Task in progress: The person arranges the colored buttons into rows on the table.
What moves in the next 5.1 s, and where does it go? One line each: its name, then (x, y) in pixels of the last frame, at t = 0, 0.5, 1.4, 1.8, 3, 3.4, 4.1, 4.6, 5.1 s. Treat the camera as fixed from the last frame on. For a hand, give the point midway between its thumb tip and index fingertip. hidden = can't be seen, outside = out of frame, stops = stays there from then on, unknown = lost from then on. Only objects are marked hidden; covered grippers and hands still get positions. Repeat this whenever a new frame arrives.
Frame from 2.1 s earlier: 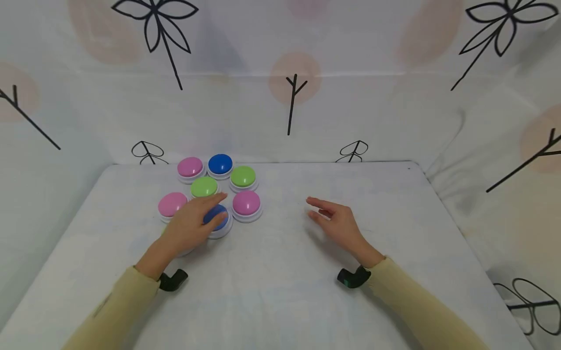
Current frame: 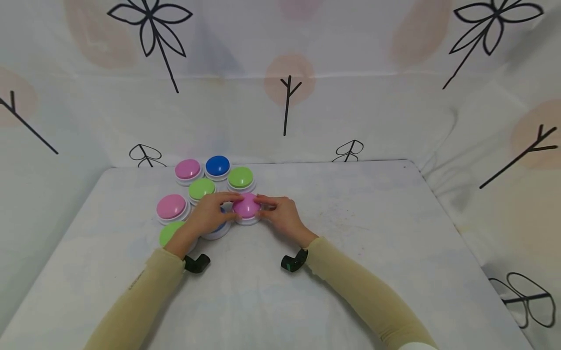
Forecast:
pink button with white base: (246, 208) (253, 214) (266, 229) (268, 232) stops
left hand: (249, 207) (255, 213) (268, 228) (271, 232) (266, 228) (244, 220) (226, 216) stops
right hand: (262, 207) (268, 213) (280, 228) (282, 232) (283, 229) (272, 219) (233, 216) (226, 217) (226, 218)

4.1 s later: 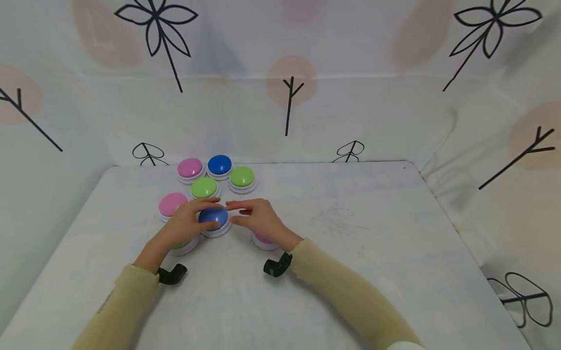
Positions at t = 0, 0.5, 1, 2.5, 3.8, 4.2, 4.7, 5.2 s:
light blue button with white base: (214, 219) (214, 220) (213, 220) (218, 221) (247, 201) (258, 198) (269, 197) (281, 199)
left hand: (228, 215) (228, 216) (226, 219) (225, 221) (253, 200) (263, 198) (273, 197) (286, 199)
right hand: (235, 215) (229, 215) (229, 216) (230, 221) (261, 199) (273, 196) (284, 195) (298, 197)

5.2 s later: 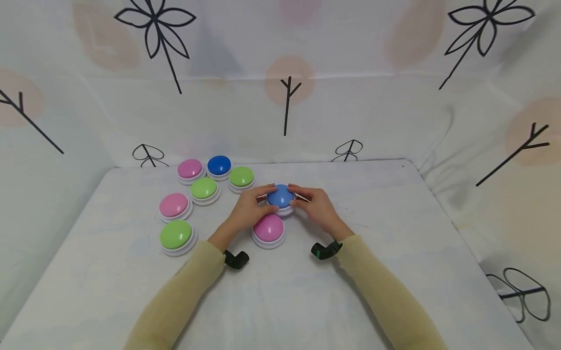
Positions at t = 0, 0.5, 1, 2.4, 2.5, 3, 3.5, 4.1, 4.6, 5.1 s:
light blue button with white base: (280, 198) (291, 205) (300, 216) (303, 227) stops
left hand: (285, 199) (296, 205) (304, 214) (307, 225) (306, 224) (282, 217) (243, 217) (198, 220) (187, 226) (186, 231)
right hand: (297, 196) (307, 203) (316, 213) (321, 226) (322, 225) (320, 216) (294, 213) (250, 219) (218, 224) (200, 238)

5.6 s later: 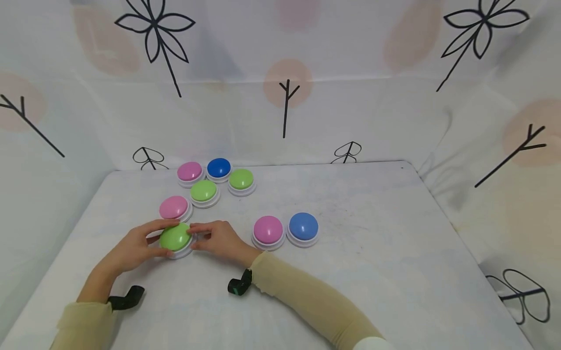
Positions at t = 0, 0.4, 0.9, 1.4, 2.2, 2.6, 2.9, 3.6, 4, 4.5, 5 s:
green button with white base: (176, 240) (179, 241) (193, 229) (209, 213) (250, 190) (272, 188) (283, 190) (308, 195) (321, 202) (331, 210) (334, 218)
left hand: (183, 239) (186, 239) (200, 228) (215, 214) (254, 188) (275, 187) (288, 190) (312, 195) (324, 201) (335, 208) (338, 215)
right hand: (195, 241) (195, 239) (206, 227) (224, 210) (262, 189) (284, 187) (296, 188) (322, 195) (336, 202) (346, 210) (350, 217)

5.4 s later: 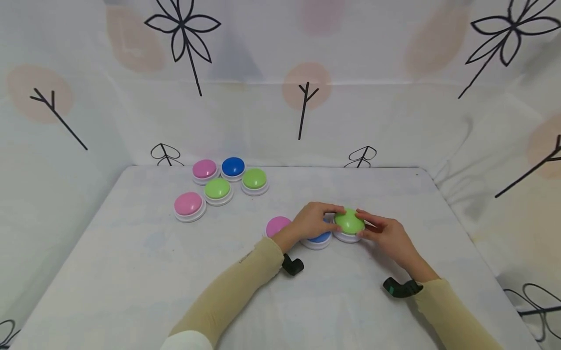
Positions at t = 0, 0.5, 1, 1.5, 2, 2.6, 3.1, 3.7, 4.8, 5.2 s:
left hand: (353, 222) (353, 223) (354, 225) (354, 225) (354, 222) (342, 214) (310, 203) (265, 185) (256, 178) (255, 180)
right hand: (365, 226) (366, 229) (367, 229) (367, 232) (367, 228) (360, 215) (342, 206) (306, 189) (269, 176) (267, 181)

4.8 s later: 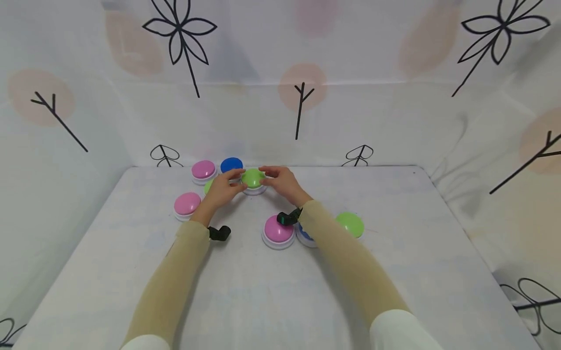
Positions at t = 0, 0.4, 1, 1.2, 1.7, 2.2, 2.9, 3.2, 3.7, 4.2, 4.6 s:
green button with white base: (253, 181) (253, 181) (253, 183) (255, 184) (259, 180) (270, 178) (290, 181) (301, 184) (306, 188) (320, 191) (336, 196)
left hand: (254, 178) (253, 180) (256, 182) (256, 182) (259, 178) (270, 176) (292, 180) (303, 183) (308, 185) (321, 190) (337, 194)
right hand: (267, 176) (265, 181) (266, 183) (267, 183) (271, 177) (282, 176) (304, 181) (315, 184) (320, 186) (334, 191) (351, 196)

